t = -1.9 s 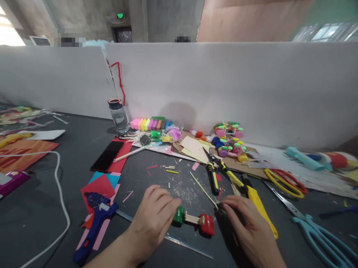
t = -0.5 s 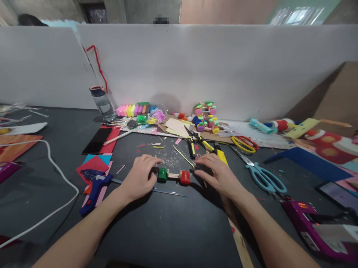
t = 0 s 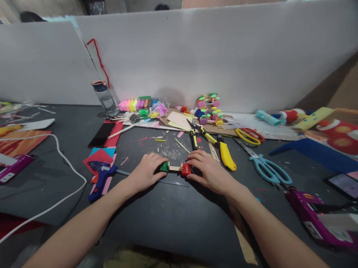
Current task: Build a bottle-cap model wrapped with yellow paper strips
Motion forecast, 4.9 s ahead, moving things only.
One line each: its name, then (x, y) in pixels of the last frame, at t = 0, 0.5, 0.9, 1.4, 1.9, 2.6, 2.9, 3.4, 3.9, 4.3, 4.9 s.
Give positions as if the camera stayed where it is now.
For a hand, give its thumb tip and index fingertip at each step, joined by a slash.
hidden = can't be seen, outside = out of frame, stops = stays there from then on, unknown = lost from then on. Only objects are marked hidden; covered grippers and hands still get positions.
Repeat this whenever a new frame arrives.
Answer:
green and red bottle-cap model with wooden sticks: (175, 169) (174, 168) (174, 168) (174, 167) (174, 166) (173, 166) (174, 166) (173, 165) (170, 164) (165, 161) (156, 154)
left hand: (166, 172)/(169, 163) (166, 172)/(170, 160) (167, 171)/(171, 159) (166, 173)/(169, 157) (164, 170)/(168, 160) (167, 169)/(170, 157) (167, 167)/(170, 159) (167, 166)/(168, 161) (166, 162)/(168, 162) (162, 158)/(165, 153) (151, 151)/(156, 149)
right hand: (186, 174)/(186, 168) (185, 173)/(184, 167) (185, 172)/(184, 167) (187, 170)/(185, 161) (185, 174)/(183, 166) (187, 167)/(185, 161) (193, 159)/(191, 163) (193, 160)/(191, 163) (214, 148)/(210, 148) (192, 138)/(192, 141) (153, 137)/(155, 133)

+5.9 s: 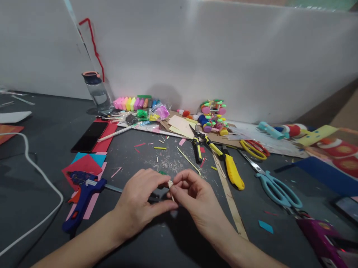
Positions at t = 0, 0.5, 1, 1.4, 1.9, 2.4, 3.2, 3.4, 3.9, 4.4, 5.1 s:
green and red bottle-cap model with wooden sticks: (163, 174) (163, 174) (175, 184) stops
short wooden stick: (171, 191) (165, 180) (167, 178) (167, 177) (166, 178) (166, 178) (151, 165) (151, 163) (155, 161) stops
left hand: (178, 204)/(172, 184) (167, 188)/(167, 171) (167, 185)/(173, 173) (166, 183)/(172, 171) (166, 184)/(171, 171) (166, 184)/(171, 171) (150, 168)/(155, 160) (150, 167)/(153, 158) (152, 163)/(149, 171) (160, 171)/(164, 172) (161, 173)/(166, 174)
right hand: (167, 185)/(173, 185) (191, 181)/(189, 175) (186, 196)/(183, 187) (186, 195)/(183, 188) (186, 198)/(184, 188) (185, 196)/(184, 188) (185, 194)/(182, 184) (186, 191)/(184, 182) (207, 164)/(206, 167) (251, 149)/(243, 151) (226, 166)/(235, 168)

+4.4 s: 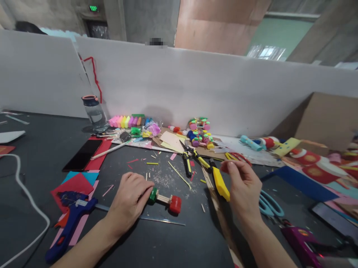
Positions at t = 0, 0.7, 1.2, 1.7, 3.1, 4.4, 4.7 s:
yellow paper sheet: (172, 140) (172, 140) (172, 140) (172, 140) hidden (206, 171) (186, 184)
left hand: (150, 186)/(155, 187) (152, 187)/(156, 188) (171, 209)/(175, 209) (176, 149)/(176, 141) unknown
right hand: (228, 161)/(223, 163) (214, 178)/(222, 179) (196, 180)/(195, 182) (190, 189)/(192, 187) (191, 190)/(192, 186) (209, 177)/(196, 165) (197, 192)/(185, 177)

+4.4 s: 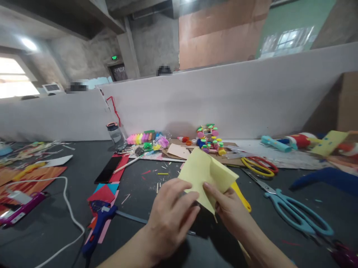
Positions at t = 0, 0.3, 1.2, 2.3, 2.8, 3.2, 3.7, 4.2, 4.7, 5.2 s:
yellow paper sheet: (206, 177) (188, 191) (182, 185) (173, 178) (182, 188) (192, 226) (187, 261) (187, 254) stops
left hand: (191, 202)/(194, 193) (184, 200)/(181, 191) (178, 211)/(168, 181) (168, 196)/(161, 181) (174, 211)/(178, 203) (172, 242)/(179, 249) outside outside outside outside
right hand: (204, 181)/(197, 172) (191, 195)/(186, 184) (189, 193)/(191, 207) (191, 208)/(186, 188) (197, 207)/(185, 200) (219, 262)/(202, 253) outside outside outside outside

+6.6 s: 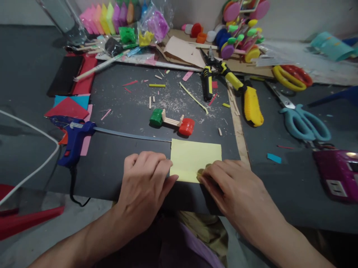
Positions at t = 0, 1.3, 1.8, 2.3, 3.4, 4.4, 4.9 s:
left hand: (175, 175)/(171, 171) (184, 201)/(192, 187) (180, 185)/(182, 174) (177, 181)/(173, 188) (181, 177)/(170, 170) (182, 192)/(187, 186) (182, 190)/(187, 185)
right hand: (202, 173)/(206, 183) (202, 173)/(207, 185) (204, 176)/(203, 182) (205, 183)/(204, 188) (204, 178)/(204, 185) (207, 176)/(208, 185) (216, 176)/(214, 180)

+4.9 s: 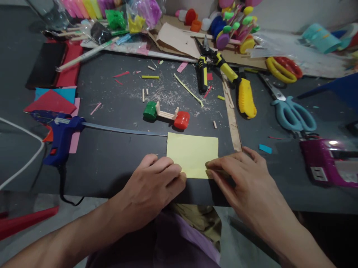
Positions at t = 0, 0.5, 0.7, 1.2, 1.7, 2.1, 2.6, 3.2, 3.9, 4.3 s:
yellow paper sheet: (192, 156) (193, 157) (193, 157) (193, 156) (194, 156) (194, 156) (194, 157) (194, 161) (190, 176) (157, 111)
left hand: (178, 184)/(183, 178) (178, 183)/(185, 177) (174, 185)/(184, 177) (176, 190)/(184, 176) (175, 191)/(183, 175) (161, 190)/(169, 175) (161, 191)/(168, 176) (160, 188)/(169, 176) (175, 188)/(181, 147) (173, 137)/(179, 117)
right hand: (211, 168)/(209, 172) (219, 170)/(218, 175) (219, 170)/(217, 175) (230, 173)/(228, 172) (190, 204)/(184, 183) (208, 205)/(205, 182) (177, 210)/(175, 180) (231, 181)/(232, 170) (261, 163)/(260, 170) (209, 116)/(204, 129)

